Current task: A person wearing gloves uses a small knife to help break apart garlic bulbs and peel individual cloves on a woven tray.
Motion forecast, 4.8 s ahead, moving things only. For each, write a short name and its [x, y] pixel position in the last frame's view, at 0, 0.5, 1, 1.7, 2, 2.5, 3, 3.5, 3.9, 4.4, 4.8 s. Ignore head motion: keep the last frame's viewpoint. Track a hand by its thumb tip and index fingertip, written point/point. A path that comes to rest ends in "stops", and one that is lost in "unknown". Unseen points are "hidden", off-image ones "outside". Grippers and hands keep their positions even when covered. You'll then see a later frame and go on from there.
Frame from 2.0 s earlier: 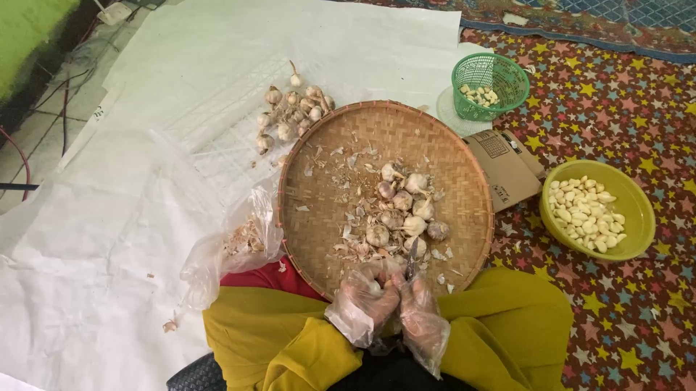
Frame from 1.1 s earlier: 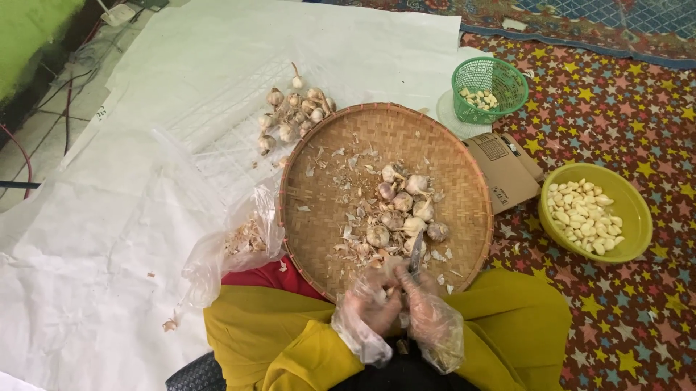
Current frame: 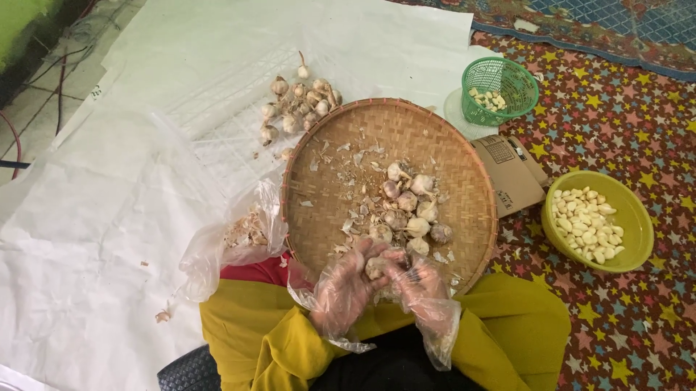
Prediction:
small knife: [409, 267] [427, 257] [380, 281] [385, 274] [386, 281] [393, 271] [384, 286] [384, 284] [386, 280] [385, 281] [379, 282]
left hand: [357, 255]/[375, 239] [365, 277]/[373, 251] [366, 284]/[368, 259] [371, 286]/[368, 263] [367, 287]/[361, 256] [368, 285]/[361, 260] [375, 293]/[371, 274] [376, 289]/[370, 269] [360, 271]/[351, 255] [373, 280]/[365, 265] [383, 293]/[366, 270]
right hand: [386, 268]/[385, 259] [413, 267]/[391, 251] [385, 297]/[373, 266] [390, 286]/[381, 255] [394, 294]/[380, 261] [404, 286]/[388, 250] [392, 303]/[379, 265] [390, 298]/[380, 260] [392, 297]/[381, 258] [389, 293]/[378, 256] [378, 295]/[378, 252]

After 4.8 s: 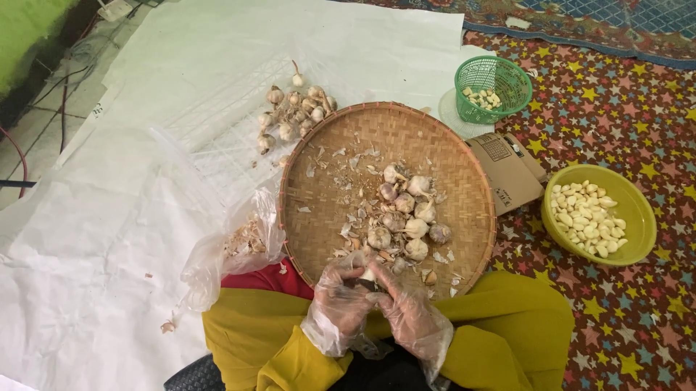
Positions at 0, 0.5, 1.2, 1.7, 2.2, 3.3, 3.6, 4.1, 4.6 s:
small knife: [373, 287] [373, 273] [391, 267] [396, 276] [393, 277] [374, 289] [368, 296] [375, 306] [417, 267]
pale garlic clove: hidden hidden hidden hidden hidden [365, 278] [368, 288] [379, 301] [384, 308]
left hand: [378, 298]/[360, 275] [365, 275]/[367, 271] [369, 289]/[361, 247] [379, 293]/[378, 270] [384, 301]/[382, 287] [362, 292]/[374, 269] [363, 299]/[365, 270] [364, 309]/[362, 287] [393, 320]/[395, 319]
right hand: [372, 299]/[371, 257] [375, 286]/[364, 262] [379, 279]/[372, 262] [390, 269]/[372, 267] [373, 291]/[375, 286] [386, 303]/[374, 266] [380, 309]/[367, 277] [386, 317]/[370, 288] [420, 278]/[406, 260]

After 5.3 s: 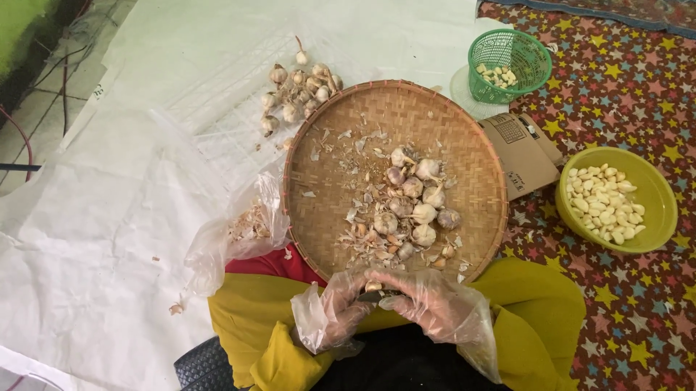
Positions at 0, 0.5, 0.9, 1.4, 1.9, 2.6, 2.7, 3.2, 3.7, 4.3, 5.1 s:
small knife: [375, 295] [374, 306] [385, 279] [381, 280] [409, 248] [373, 287] [372, 283] [399, 251] [393, 262] stops
pale garlic clove: [373, 287] [379, 292] [383, 296] [372, 273] [367, 281] [364, 271] [363, 268] [374, 260] [365, 263] [364, 266] [372, 267]
left hand: [367, 305]/[385, 273] [374, 311]/[379, 287] [378, 299]/[378, 280] [371, 292]/[375, 264] [364, 290]/[364, 269] [360, 282]/[359, 265] [359, 281]/[358, 262] [362, 282]/[356, 265] [368, 278]/[366, 256] [366, 279]/[362, 256] [372, 279]/[369, 258]
right hand: [396, 308]/[376, 273] [393, 313]/[371, 294] [402, 293]/[384, 274] [400, 293]/[381, 271] [416, 269]/[403, 234] [388, 301]/[373, 274] [389, 297]/[373, 273] [405, 276]/[394, 243] [407, 283]/[392, 254] [421, 275]/[405, 240] [403, 284]/[392, 257]

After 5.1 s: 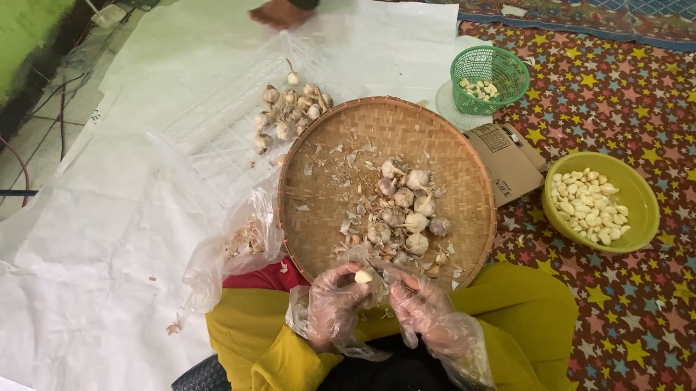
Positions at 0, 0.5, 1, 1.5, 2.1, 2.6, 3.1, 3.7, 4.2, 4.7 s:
small knife: [381, 274] [389, 285] [373, 309] [355, 333] [454, 291] [539, 256] [479, 261] [425, 266] [432, 248] [408, 254]
pale garlic clove: [363, 277] [360, 286] [350, 334] hidden hidden [503, 254] hidden hidden hidden hidden
tan garlic clove: hidden hidden hidden hidden hidden hidden hidden hidden [419, 261] [389, 264]
left hand: [364, 290]/[360, 269] [360, 279]/[359, 270] [341, 264]/[353, 259] [289, 247]/[301, 242] [314, 255]/[315, 248] [333, 260]/[334, 255] [408, 308]/[399, 307] [355, 258]/[346, 222] [372, 267]/[377, 251] [384, 275]/[381, 255]
right hand: [394, 293]/[382, 266] [402, 294]/[385, 271] [415, 268]/[406, 249] [358, 338]/[341, 326] [370, 349]/[359, 343] [506, 252]/[499, 243] [517, 212]/[527, 216] [424, 273]/[426, 260] [418, 261]/[430, 235] [394, 268]/[391, 260]

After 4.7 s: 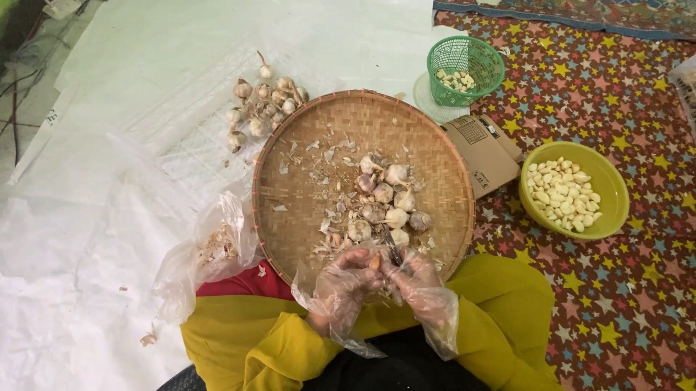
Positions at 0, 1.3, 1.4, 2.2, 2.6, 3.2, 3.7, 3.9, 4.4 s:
small knife: [394, 252] [377, 274] [376, 274] [386, 264] [378, 280] [416, 260] [379, 278] [386, 276] [366, 287]
tan garlic clove: [375, 263] [366, 269] [367, 268] [371, 269] [371, 274] [362, 278] [370, 269] [362, 263] [362, 267]
left hand: [370, 273]/[367, 253] [367, 277]/[365, 266] [365, 279]/[363, 265] [364, 287]/[358, 247] [367, 289]/[368, 266] [358, 291]/[357, 275] [372, 287]/[371, 258] [358, 277]/[364, 253] [354, 268]/[359, 264]
right hand: [379, 266]/[376, 258] [391, 287]/[375, 266] [390, 289]/[374, 266] [394, 283]/[382, 256] [392, 294]/[376, 273] [413, 275]/[405, 244] [392, 292]/[379, 263] [397, 289]/[383, 260] [382, 301]/[368, 278]

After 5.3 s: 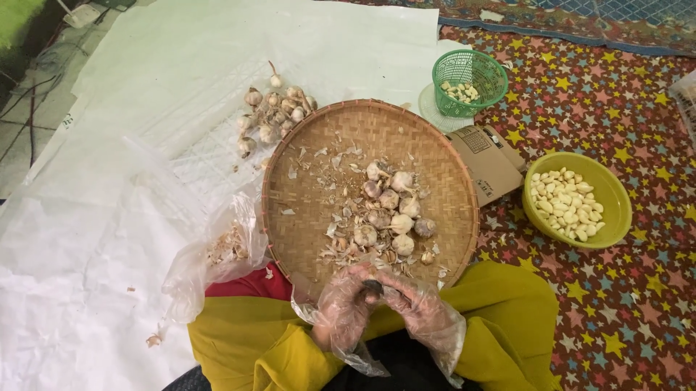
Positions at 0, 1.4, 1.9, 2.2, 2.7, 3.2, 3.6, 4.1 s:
left hand: [363, 275]/[367, 270] [359, 283]/[357, 268] [356, 285]/[356, 269] [354, 280]/[350, 263] [359, 284]/[354, 266] [359, 281]/[353, 265] [357, 278]/[353, 265] [372, 289]/[367, 263]
right hand: [386, 299]/[377, 278] [383, 297]/[376, 264] [385, 287]/[376, 262] [393, 294]/[380, 266] [387, 291]/[372, 270] [385, 291]/[372, 266] [389, 291]/[378, 266] [388, 290]/[374, 274]

